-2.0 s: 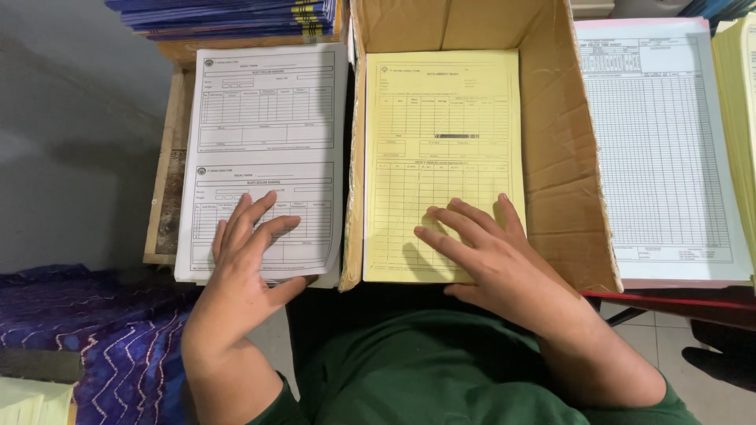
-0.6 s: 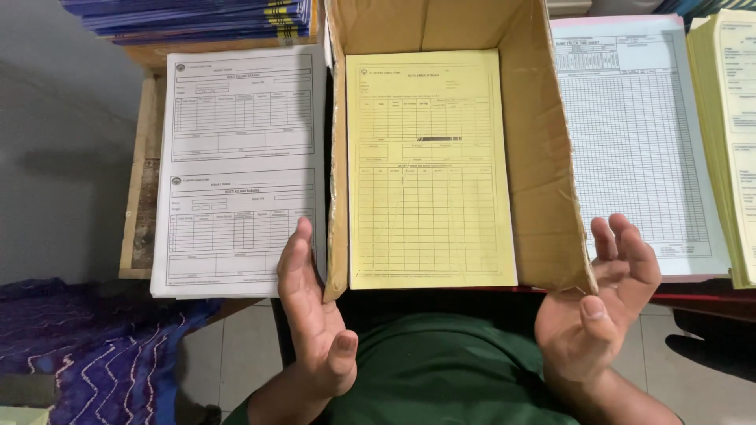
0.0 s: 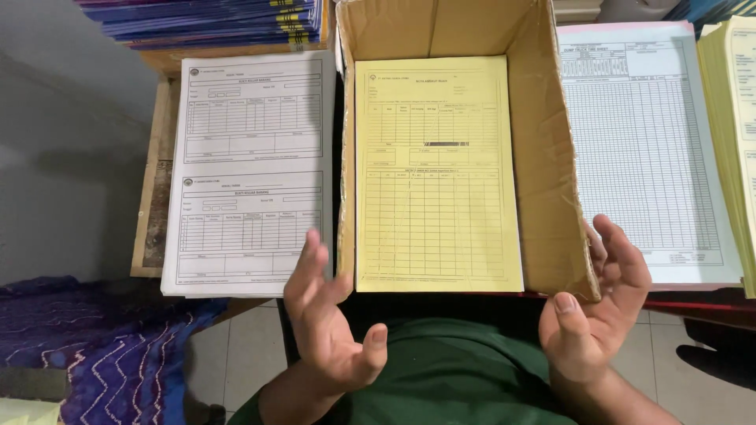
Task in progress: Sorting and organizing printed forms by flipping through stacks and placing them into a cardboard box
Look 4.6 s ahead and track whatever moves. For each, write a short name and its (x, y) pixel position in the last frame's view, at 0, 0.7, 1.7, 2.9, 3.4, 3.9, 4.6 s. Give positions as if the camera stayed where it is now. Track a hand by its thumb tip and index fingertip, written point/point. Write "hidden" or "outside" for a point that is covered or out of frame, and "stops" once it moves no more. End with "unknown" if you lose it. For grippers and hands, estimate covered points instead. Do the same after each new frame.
left hand: (384, 331)/(349, 284) (457, 294)/(456, 267) (459, 297)/(462, 270) (431, 279)/(448, 269) (408, 360)/(411, 345) (352, 318)/(291, 242) (356, 312)/(321, 267)
right hand: (568, 296)/(619, 236) (590, 271)/(632, 237) (587, 277)/(617, 245) (578, 272)/(601, 239) (627, 300)/(660, 254) (639, 343)/(656, 284) (623, 292)/(646, 245)

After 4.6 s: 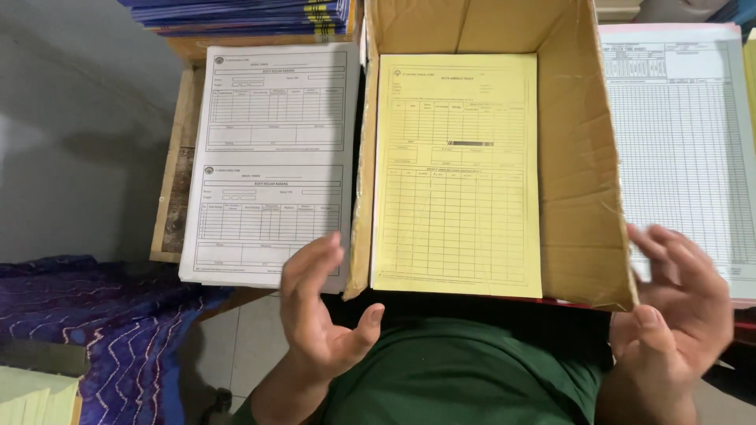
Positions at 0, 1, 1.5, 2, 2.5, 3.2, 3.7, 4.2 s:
pale blue grid sheet: (682, 158) (682, 158) (682, 158) (682, 158) (682, 158) (674, 166) (702, 187) (509, 152)
left hand: (374, 311)/(341, 264) (439, 255)/(446, 234) (442, 266)/(451, 246) (448, 295)/(452, 268) (451, 297)/(455, 263) (279, 357)/(278, 315) (281, 301)/(274, 257) (264, 278)/(274, 257)
right hand: (651, 306)/(678, 259) (451, 371)/(434, 346) (467, 321)/(470, 252) (531, 416)/(477, 376) (720, 337)/(706, 299) (686, 294)/(677, 270) outside (497, 310)/(471, 284)

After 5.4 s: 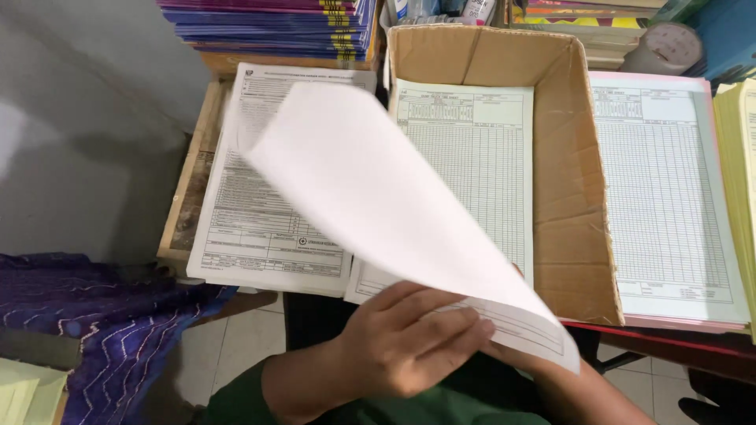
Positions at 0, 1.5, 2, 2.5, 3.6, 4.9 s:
white form with two tables: (390, 218) (461, 189) (467, 185) (467, 185) hidden hidden
yellow four-panel form: (750, 189) (750, 189) (750, 189) outside (478, 179) (460, 184)
left hand: (473, 336)/(484, 325) (468, 308)/(474, 256) (476, 310)/(481, 261) (480, 310)/(485, 262) (336, 348)/(339, 340) (319, 287)/(312, 255)
right hand: (448, 313)/(436, 299) (733, 341)/(737, 323) outside outside (442, 303)/(424, 276) (478, 353)/(468, 334)

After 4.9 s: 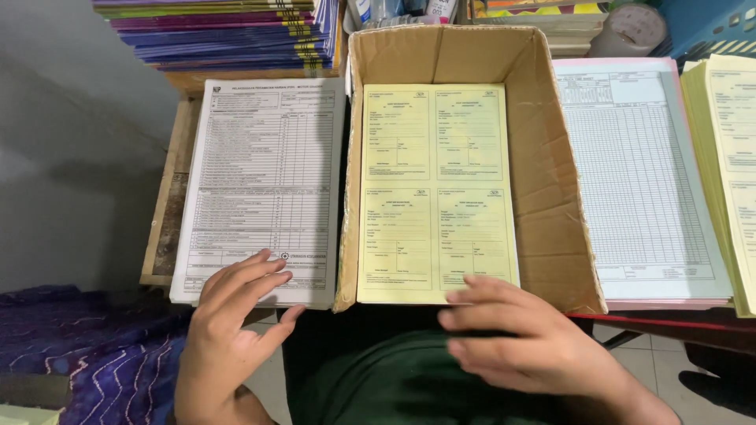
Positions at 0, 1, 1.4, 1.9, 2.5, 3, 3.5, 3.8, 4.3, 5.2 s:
pale blue grid sheet: (632, 179) (630, 177) (631, 178) (639, 179) (634, 181) (656, 183) (540, 196) (463, 168) (431, 190) (432, 189)
white checklist form: (265, 189) (265, 189) (262, 188) (265, 187) (263, 188) (264, 188) (262, 187) (263, 186) (264, 188) (282, 174)
left hand: (300, 308)/(289, 277) (281, 308)/(281, 290) (266, 296)/(270, 276) (276, 296)/(286, 270) (283, 300)/(290, 267) (278, 294)/(290, 271) (277, 293)/(291, 270) (274, 295)/(289, 269) (277, 284)/(281, 267) (264, 309)/(255, 275)
right hand: (463, 365)/(451, 347) (667, 295)/(663, 275) (682, 290)/(670, 284) (654, 296)/(629, 277) (647, 297)/(634, 278) (755, 291)/(744, 271) (568, 328)/(564, 317) (452, 309)/(438, 293) (416, 313)/(407, 299) (420, 306)/(408, 279)

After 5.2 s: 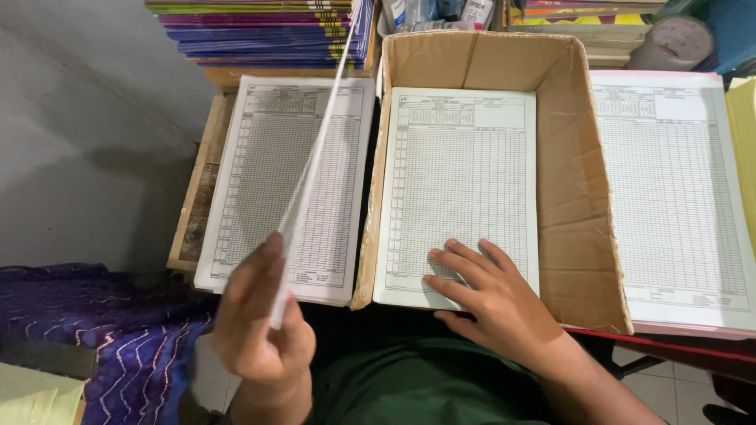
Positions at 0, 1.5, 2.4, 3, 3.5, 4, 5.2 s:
white checklist form: (313, 171) (472, 195) (469, 198) (469, 198) (469, 198) (469, 198) hidden
yellow four-panel form: outside outside outside outside outside outside (460, 194)
left hand: (290, 301)/(283, 267) (476, 329)/(487, 291) (484, 316)/(491, 286) (482, 318)/(489, 287) (477, 397)/(492, 371) (310, 279)/(301, 253) (308, 291)/(295, 256)
right hand: (439, 311)/(428, 283) (656, 420)/(584, 399) outside outside unknown

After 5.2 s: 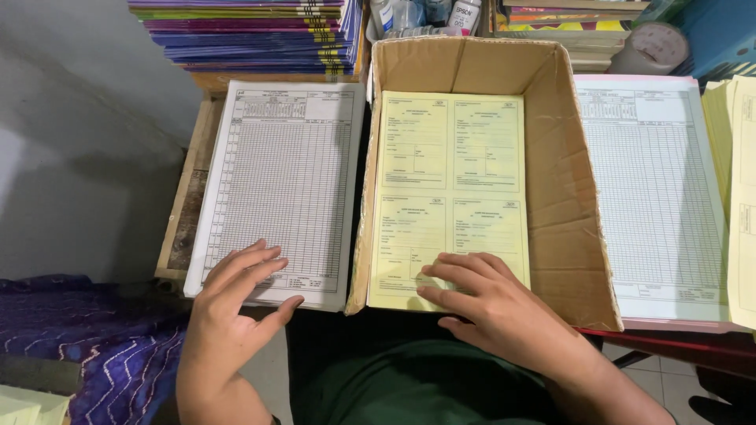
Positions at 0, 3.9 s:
yellow four-panel form: (450, 196) (488, 199)
white grid sheet: (281, 189) (406, 192)
left hand: (299, 297)/(286, 262) (440, 307)/(436, 311)

